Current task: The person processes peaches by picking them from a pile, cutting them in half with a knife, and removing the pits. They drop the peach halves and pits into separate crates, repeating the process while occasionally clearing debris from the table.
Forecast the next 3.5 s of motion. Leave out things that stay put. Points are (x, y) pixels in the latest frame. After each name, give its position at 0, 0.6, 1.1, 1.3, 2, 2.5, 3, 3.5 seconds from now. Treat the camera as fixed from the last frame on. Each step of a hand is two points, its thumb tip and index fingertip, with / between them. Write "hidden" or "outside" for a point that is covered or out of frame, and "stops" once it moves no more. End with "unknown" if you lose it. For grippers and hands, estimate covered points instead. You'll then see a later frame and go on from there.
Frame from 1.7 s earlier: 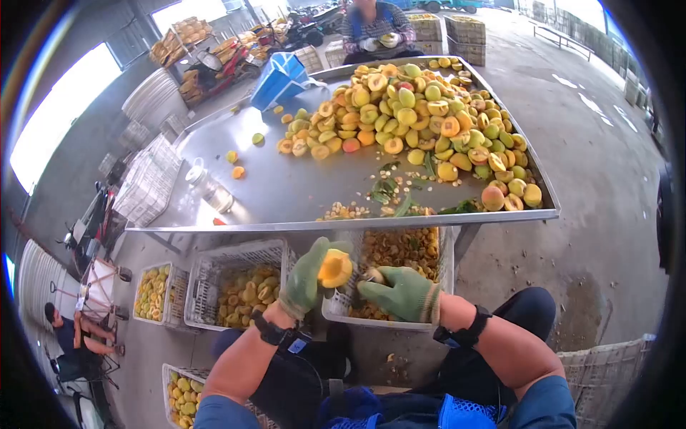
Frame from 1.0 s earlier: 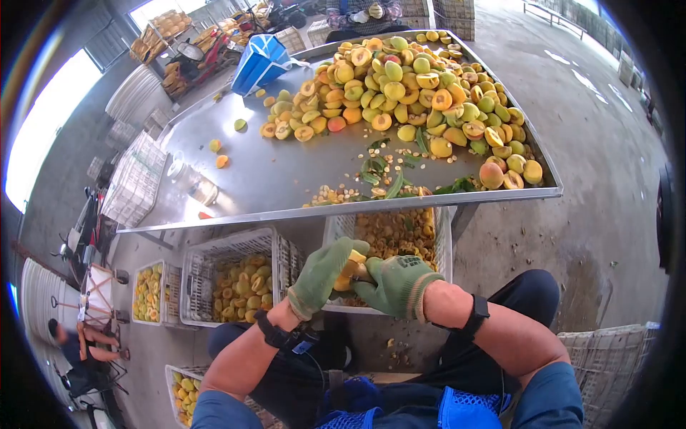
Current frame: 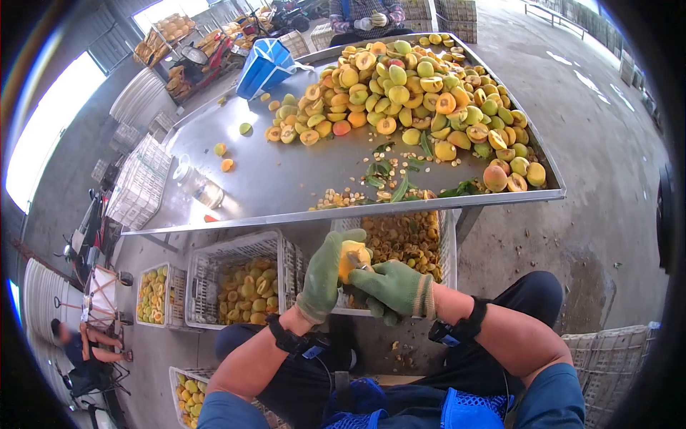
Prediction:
wooden-handled pitting knife: (366, 267) (367, 271) (362, 272) (358, 278) (381, 283) (378, 266) hidden hidden
yellow peach half: (353, 261) (353, 261) (358, 260) (352, 263) (266, 255) hidden hidden hidden
left hand: (331, 239)/(361, 238) (329, 233)/(366, 238) (341, 241)/(362, 240) (336, 237)/(362, 240) (268, 252)/(270, 242) (245, 244)/(247, 248) (287, 167)/(282, 165) (350, 64)/(336, 66)
right hand: (352, 276)/(364, 301) (355, 282)/(366, 299) (353, 284)/(360, 285) (355, 294)/(363, 292) (382, 308)/(379, 305) (375, 285)/(388, 283) (515, 128)/(511, 125) (445, 69)/(445, 71)

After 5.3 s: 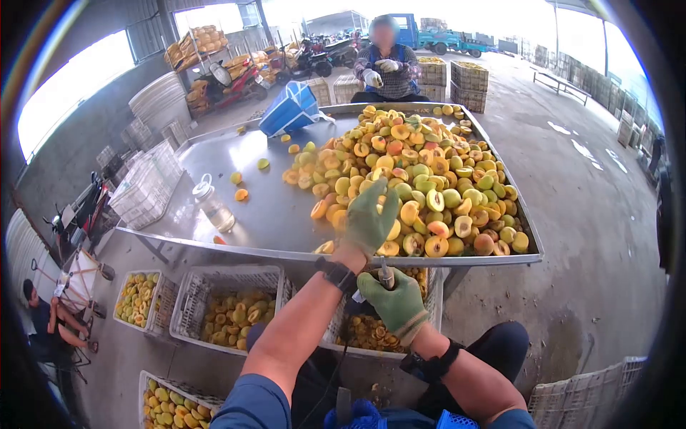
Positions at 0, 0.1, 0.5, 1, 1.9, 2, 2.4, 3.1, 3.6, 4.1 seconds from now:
wooden-handled pitting knife: (386, 276) (384, 284) (374, 313) (353, 385) (416, 335) (408, 340) (459, 292) (441, 288) hidden hidden
left hand: (395, 201)/(386, 180) (402, 218)/(397, 204) (388, 303)/(409, 291) (408, 349)/(420, 340) (364, 334)/(426, 333) (371, 298)/(415, 284) (434, 349)/(433, 330) (461, 376)/(462, 371) (464, 355)/(477, 369) (460, 359)/(472, 366)
right hand: (363, 278)/(363, 282) (360, 288)/(362, 293) (355, 324)/(361, 328) (346, 395)/(323, 362) (402, 344)/(395, 344) (384, 347)/(375, 342) (445, 284)/(434, 280) (437, 284)/(445, 262) (409, 333)/(405, 327) (414, 314)/(415, 305)

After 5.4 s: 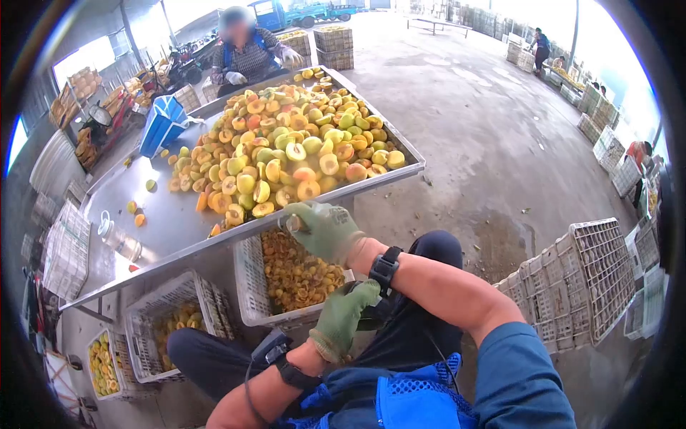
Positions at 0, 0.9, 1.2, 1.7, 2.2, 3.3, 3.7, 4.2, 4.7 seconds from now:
wooden-handled pitting knife: (295, 223) (308, 232) (290, 325) hidden hidden hidden hidden hidden hidden
left hand: (372, 291)/(381, 292) (370, 309)/(370, 299) (346, 327)/(350, 308) (363, 269)/(368, 262) (447, 322)/(443, 322) (516, 375)/(510, 371) (405, 330)/(406, 324) (386, 301)/(372, 308) (376, 330)/(369, 317)
right hand: (290, 223)/(290, 210) (308, 180)/(290, 187) (249, 271)/(221, 311) (320, 375)/(309, 363) (311, 342)/(308, 337) (290, 348)/(289, 339) (298, 327)/(299, 319) (301, 340)/(301, 329) (293, 300)/(293, 298)

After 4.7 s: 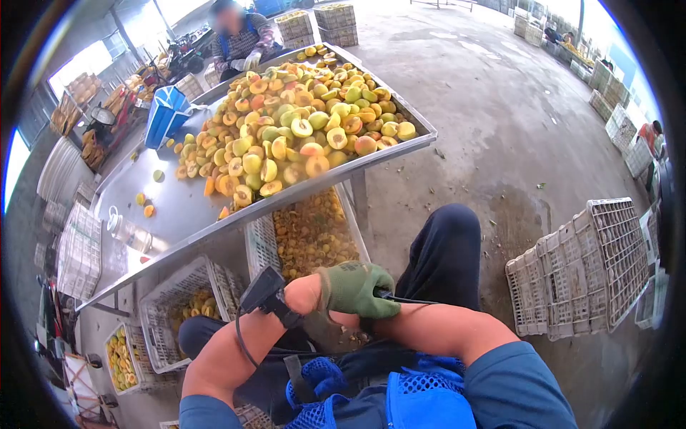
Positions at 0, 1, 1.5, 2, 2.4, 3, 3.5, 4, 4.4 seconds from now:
wooden-handled pitting knife: hidden (286, 244) (261, 299) (286, 238) (352, 139) (295, 150) (295, 151) (273, 177) (268, 200)
yellow peach half: hidden hidden hidden hidden hidden hidden (236, 161) (240, 189) (244, 207)
left hand: (390, 310)/(383, 296) (312, 277)/(308, 268) (336, 323)/(333, 316) (328, 314)/(325, 306) (252, 205)/(252, 210) (251, 159)/(237, 149) (235, 156)/(242, 155) (224, 173)/(253, 171) (223, 190)/(254, 189)
right hand: (304, 280)/(305, 278) (264, 269)/(258, 242) (262, 329)/(242, 297) (272, 255)/(271, 243) (338, 148)/(333, 152) (283, 156)/(287, 163) (288, 154)/(292, 165) (263, 182)/(269, 189) (259, 210)/(267, 210)

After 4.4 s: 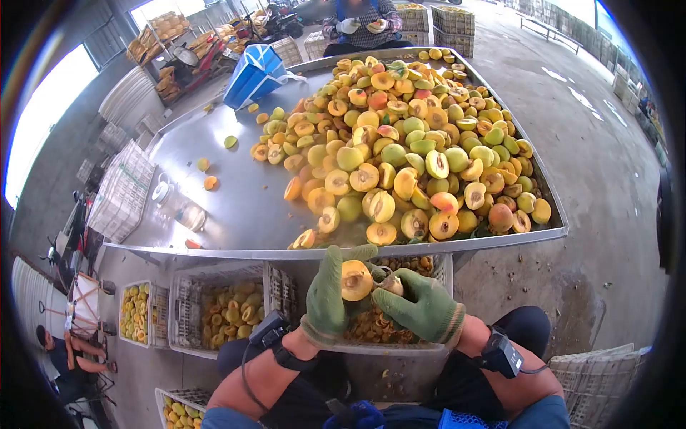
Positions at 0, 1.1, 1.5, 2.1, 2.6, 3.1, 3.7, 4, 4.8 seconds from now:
wooden-handled pitting knife: (391, 284) (427, 280) (404, 310) (394, 316) (413, 296) (397, 316) (394, 314) (391, 316) (393, 327)
yellow peach half: (355, 280) (353, 302) (352, 310) (364, 299) (388, 308) (373, 312) (385, 310) (388, 312) (391, 315)
left hand: (330, 249)/(371, 252) (363, 297)/(366, 278) (337, 278)/(376, 287) (343, 285)/(367, 267) (368, 300)/(389, 290) (358, 305)/(378, 284) (370, 294)/(388, 282) (376, 294)/(391, 287) (378, 303)/(389, 291)
right hand: (378, 298)/(384, 293) (413, 286)/(425, 280) (390, 325)/(397, 321) (384, 331)/(388, 330) (401, 308)/(406, 298) (389, 330)/(399, 318) (390, 333)/(398, 312) (392, 331)/(396, 311) (383, 342)/(395, 331)

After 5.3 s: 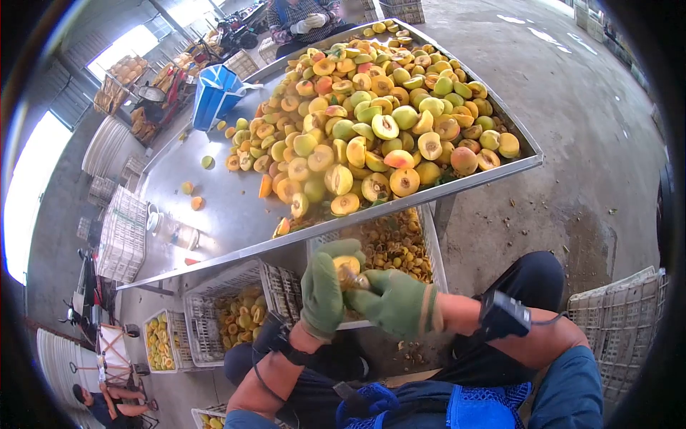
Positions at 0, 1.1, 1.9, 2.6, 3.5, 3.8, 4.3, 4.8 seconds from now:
wooden-handled pitting knife: (359, 281) (359, 289) (340, 306) (293, 338) (317, 306) (335, 310) (391, 238) (380, 209)
yellow peach half: (346, 271) (335, 275) (334, 287) (263, 309) (271, 302) hidden hidden hidden
left hand: (325, 257)/(349, 245) (350, 260)/(362, 258) (321, 280)/(345, 260) (265, 302)/(277, 287) (251, 284)/(280, 280) (230, 275)/(227, 272) (351, 198)/(329, 189) (350, 211)/(356, 202)
right hand: (346, 297)/(344, 301) (350, 305)/(352, 290) (332, 321)/(341, 341) (296, 348)/(313, 366) (316, 319)/(327, 341) (324, 329)/(338, 342) (378, 251)/(385, 266) (364, 222)/(370, 219)

